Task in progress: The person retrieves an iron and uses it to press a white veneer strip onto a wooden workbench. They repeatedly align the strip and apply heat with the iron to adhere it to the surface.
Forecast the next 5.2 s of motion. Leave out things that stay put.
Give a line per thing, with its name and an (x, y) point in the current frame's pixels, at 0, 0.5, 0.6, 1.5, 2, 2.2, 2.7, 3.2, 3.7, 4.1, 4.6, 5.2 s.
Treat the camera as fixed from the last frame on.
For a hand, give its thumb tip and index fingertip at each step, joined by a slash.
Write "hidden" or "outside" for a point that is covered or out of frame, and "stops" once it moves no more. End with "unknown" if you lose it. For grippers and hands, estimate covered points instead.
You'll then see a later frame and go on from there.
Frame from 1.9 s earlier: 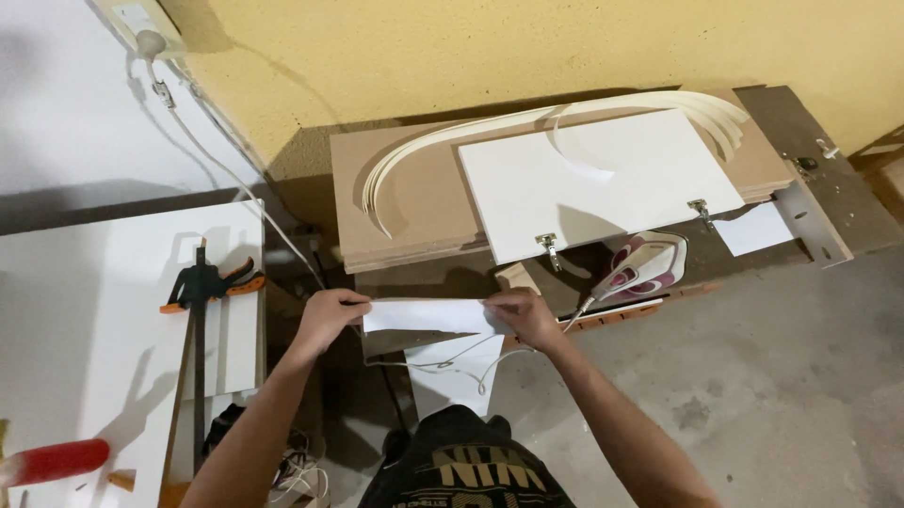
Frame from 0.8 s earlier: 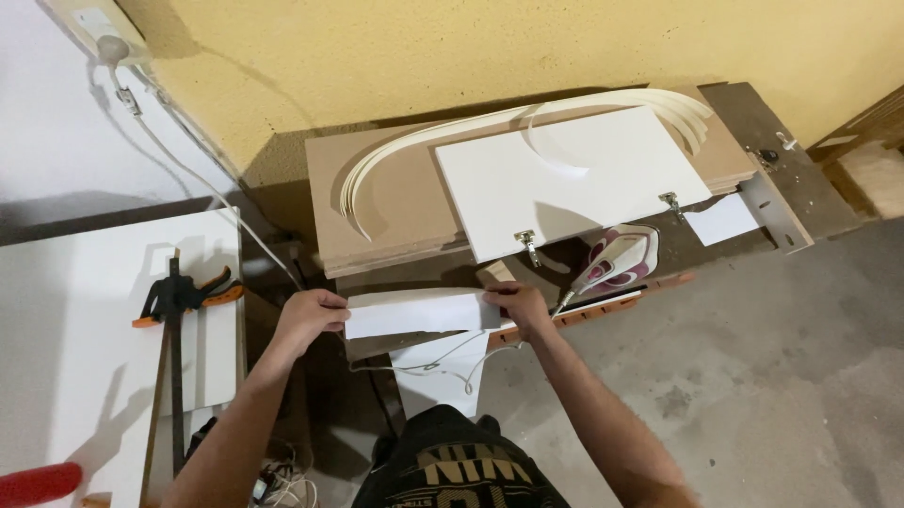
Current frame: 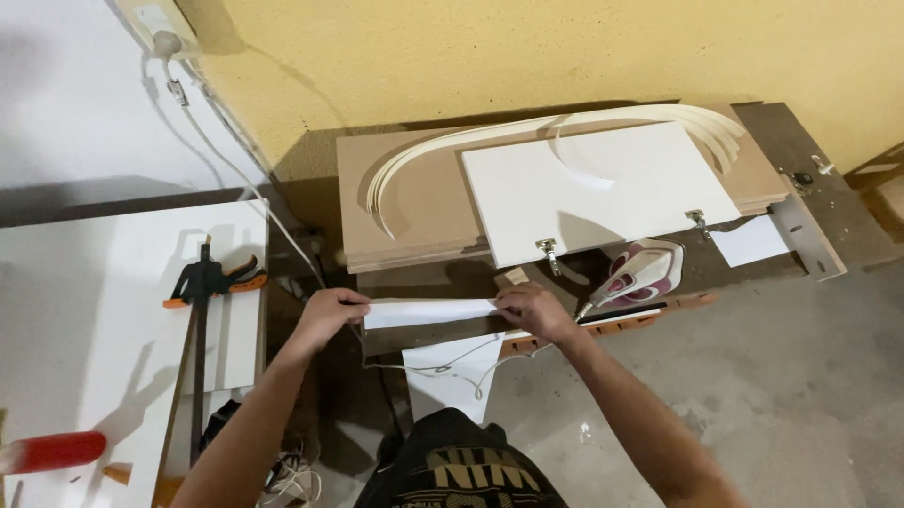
white and purple clothes iron: (638, 274) (638, 274) (638, 274) (638, 274) (649, 265) (605, 308) (539, 330) (526, 318) (511, 314) (489, 312) (423, 304) (384, 306)
folded white paper strip: (431, 312) (438, 308) (438, 308) (438, 307) (438, 310) (438, 308) (438, 307) (437, 305) (435, 305) (425, 304) (397, 308) (391, 305)
small white laminated board: hidden (438, 317) (438, 316) (471, 314) (477, 320) hidden hidden hidden hidden hidden hidden hidden
left hand: (368, 308)/(368, 301) (382, 317)/(386, 315) (383, 315)/(387, 314) (463, 314)/(465, 310) (461, 316)/(465, 312) (462, 316)/(467, 313) (465, 314)/(461, 311) (461, 316)/(455, 312) (418, 311)/(418, 307) (387, 311)/(382, 283) (384, 307)/(378, 301) (375, 323)/(373, 302)
right hand: (499, 313)/(496, 309) (497, 315)/(494, 308) (497, 315)/(494, 309) (558, 314)/(568, 310) (607, 299)/(619, 288) (601, 319)/(617, 317) (522, 311)/(552, 319) (507, 303)/(541, 311) (491, 297)/(525, 304) (474, 298)/(507, 301) (411, 296)/(444, 296) (365, 298)/(404, 296)

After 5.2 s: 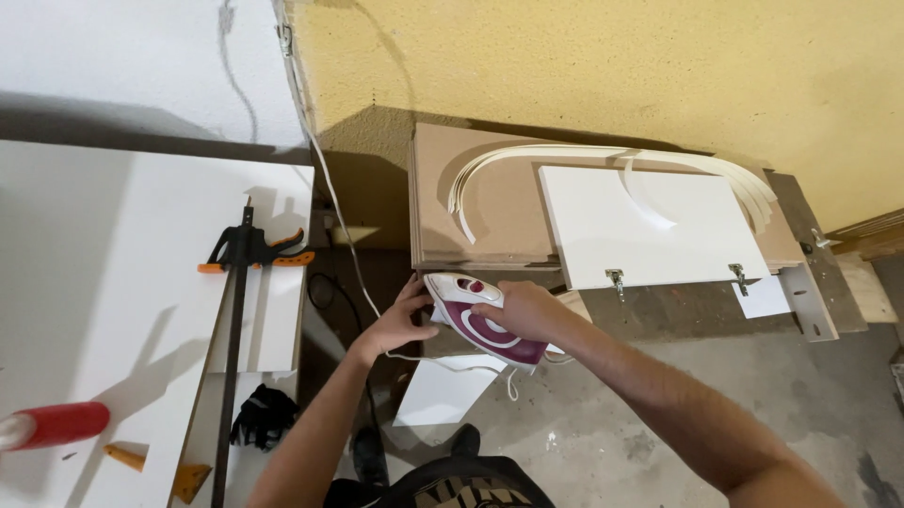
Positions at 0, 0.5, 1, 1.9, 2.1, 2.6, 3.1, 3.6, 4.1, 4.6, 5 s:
white and purple clothes iron: (484, 319) (514, 326) (608, 353) (507, 318) (489, 316) (472, 313) (510, 321) (619, 357) (595, 346) (507, 326) (474, 319)
folded white paper strip: (454, 309) (450, 305) (499, 322) (445, 304) (446, 304) (448, 306) (450, 307) (500, 323) (491, 321) (444, 306) (447, 306)
right hand: (473, 309)/(501, 310) (507, 317)/(532, 318) (594, 341)/(618, 345) (495, 310)/(522, 308) (480, 303)/(507, 303) (458, 303)/(489, 304) (501, 310)/(527, 310) (606, 344)/(627, 348) (585, 335)/(605, 337) (496, 318)/(522, 317) (459, 309)/(489, 308)

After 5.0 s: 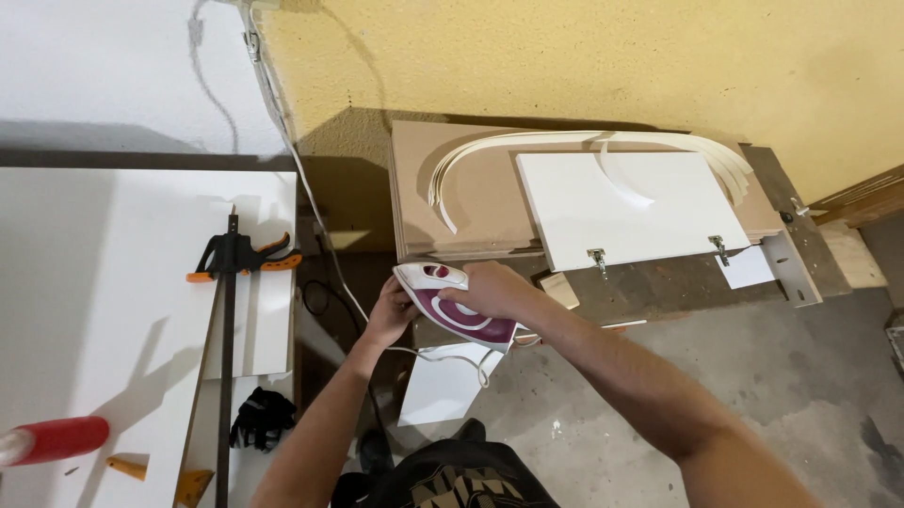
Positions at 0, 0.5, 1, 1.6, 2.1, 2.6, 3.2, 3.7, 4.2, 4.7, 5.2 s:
white and purple clothes iron: (455, 305) (498, 310) (590, 330) (479, 306) (623, 353) (718, 293) (678, 294) stops
folded white paper strip: (432, 298) (436, 298) (479, 311) (481, 310) (483, 309) (501, 316) (516, 298) (516, 201) (506, 201) stops
small white laminated board: hidden hidden hidden hidden hidden hidden (501, 313) (501, 313) (491, 310) (478, 311) (467, 305)
small wooden block: (558, 291) (558, 291) (558, 291) (558, 291) (558, 291) (558, 291) (558, 291) (555, 294) (587, 322) (555, 314) (489, 297)
left hand: (431, 306)/(429, 296) (434, 306)/(432, 292) (432, 308)/(430, 293) (436, 306)/(433, 291) (434, 307)/(434, 295) (491, 323)/(489, 296) (515, 303)/(512, 287) (507, 224)/(509, 193) (445, 317)/(428, 286) (430, 314)/(427, 296) (432, 310)/(426, 298)
right hand: (439, 296)/(470, 294) (487, 299)/(515, 299) (577, 322)/(602, 321) (458, 299)/(484, 296) (608, 339)/(626, 342) (694, 307)/(708, 309) (635, 296)/(652, 299) (562, 308)/(576, 285) (591, 341)/(595, 302) (551, 337)/(555, 303) (485, 318)/(487, 288)

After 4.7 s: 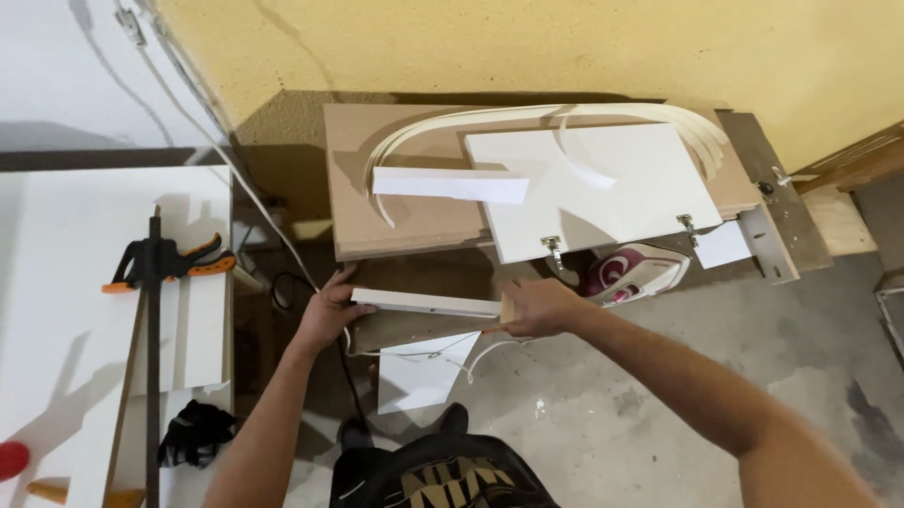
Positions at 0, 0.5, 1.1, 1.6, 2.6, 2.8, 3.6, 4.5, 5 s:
small white laminated board: (428, 303) (417, 298) (423, 300) (428, 301) (384, 294) (437, 307) (424, 304) stops
small wooden block: (508, 305) (433, 290) (358, 286) (474, 310) (387, 296) (356, 290) (470, 306) (385, 295) (391, 299)
right hand: (499, 332)/(507, 293) (423, 316)/(429, 281) (338, 315)/(350, 272) (456, 332)/(473, 300) (379, 321)/(382, 278) (341, 318)/(352, 275) (454, 333)/(476, 308) (375, 321)/(383, 284) (372, 323)/(393, 288)

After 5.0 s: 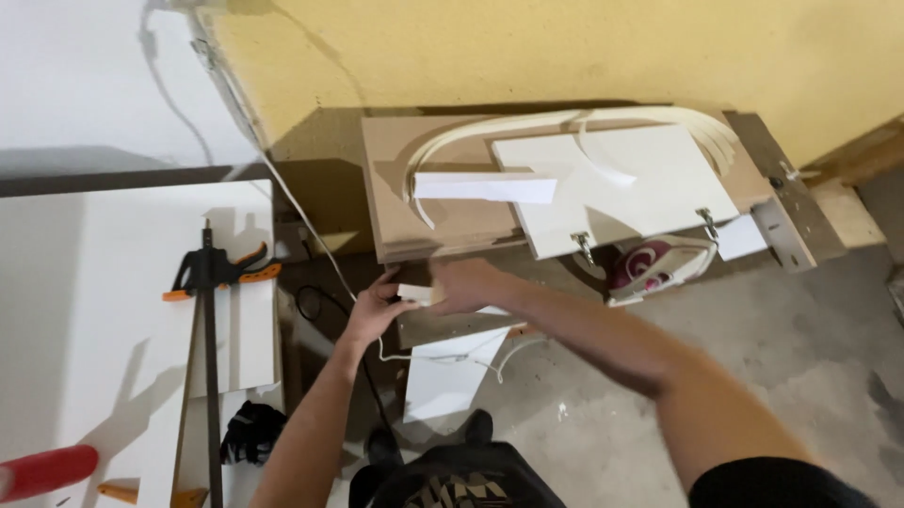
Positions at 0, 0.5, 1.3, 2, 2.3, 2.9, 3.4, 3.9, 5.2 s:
small white laminated board: (466, 303) (468, 300) (556, 213) (593, 197) (598, 198) (600, 190) stops
small wooden block: (438, 291) (568, 328) (567, 288) stops
small white laminated board: (783, 234) (783, 234) (783, 234) (783, 234) (748, 234) (851, 272) (451, 309) (466, 298) (461, 300)
short white edge banding strip: (589, 158) (589, 158) (589, 158) (589, 158) (589, 158) (589, 158) (589, 158) (589, 158) (581, 109)
left hand: (417, 304)/(414, 289) (420, 308)/(414, 287) (559, 222)/(583, 192) (619, 187)/(629, 165) (615, 197)/(619, 155) (394, 334)/(387, 305) (427, 316)/(411, 294) (423, 309)/(409, 288) (613, 174)/(602, 176)
right hand: (426, 311)/(440, 280) (561, 341)/(579, 317) (600, 388)/(603, 377) (735, 357)/(735, 358) (792, 245)/(812, 235) (839, 300)/(837, 304) (511, 312)/(509, 302) (532, 304)/(535, 291) (626, 402)/(622, 406)

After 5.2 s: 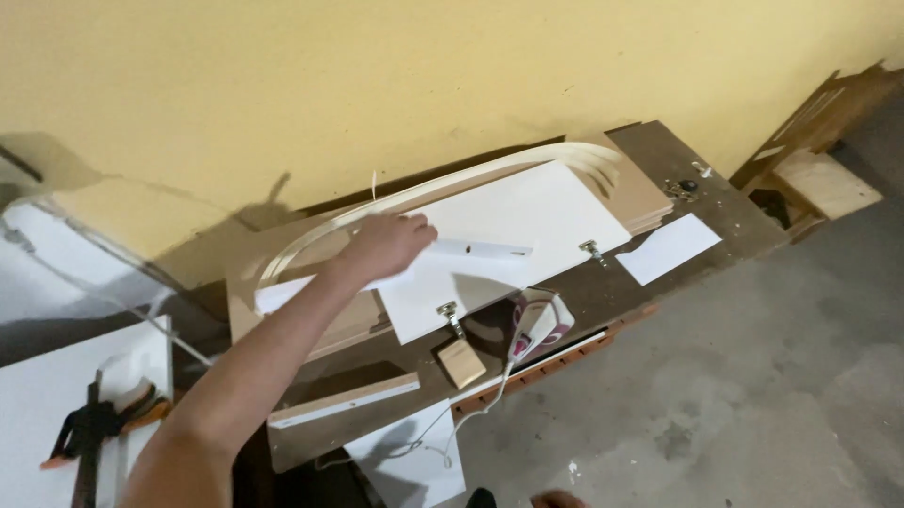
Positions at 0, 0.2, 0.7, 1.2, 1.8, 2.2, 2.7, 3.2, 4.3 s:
folded white paper strip: (294, 292) (294, 292) (294, 292) (294, 292) (294, 292) (294, 292) (294, 292) (320, 280) (326, 404)
short white edge banding strip: (374, 198) (362, 424) (324, 450) (333, 396) (329, 402) (328, 401) (332, 399) (329, 400) hidden
left hand: (426, 249)/(421, 253) (374, 440)/(378, 442) (239, 486)/(247, 485) (245, 418)/(252, 411) (241, 416)/(246, 412) (242, 418)/(245, 411) (272, 360)/(273, 355) (318, 294)/(319, 285) (320, 413)/(323, 411)
right hand: (524, 486)/(523, 491) (461, 467)/(460, 423) (394, 426)/(403, 425) (396, 381)/(401, 372) (390, 394)/(398, 384) (391, 389)/(395, 382) (392, 388)/(400, 380) (393, 388)/(400, 381) (401, 386)/(408, 376)

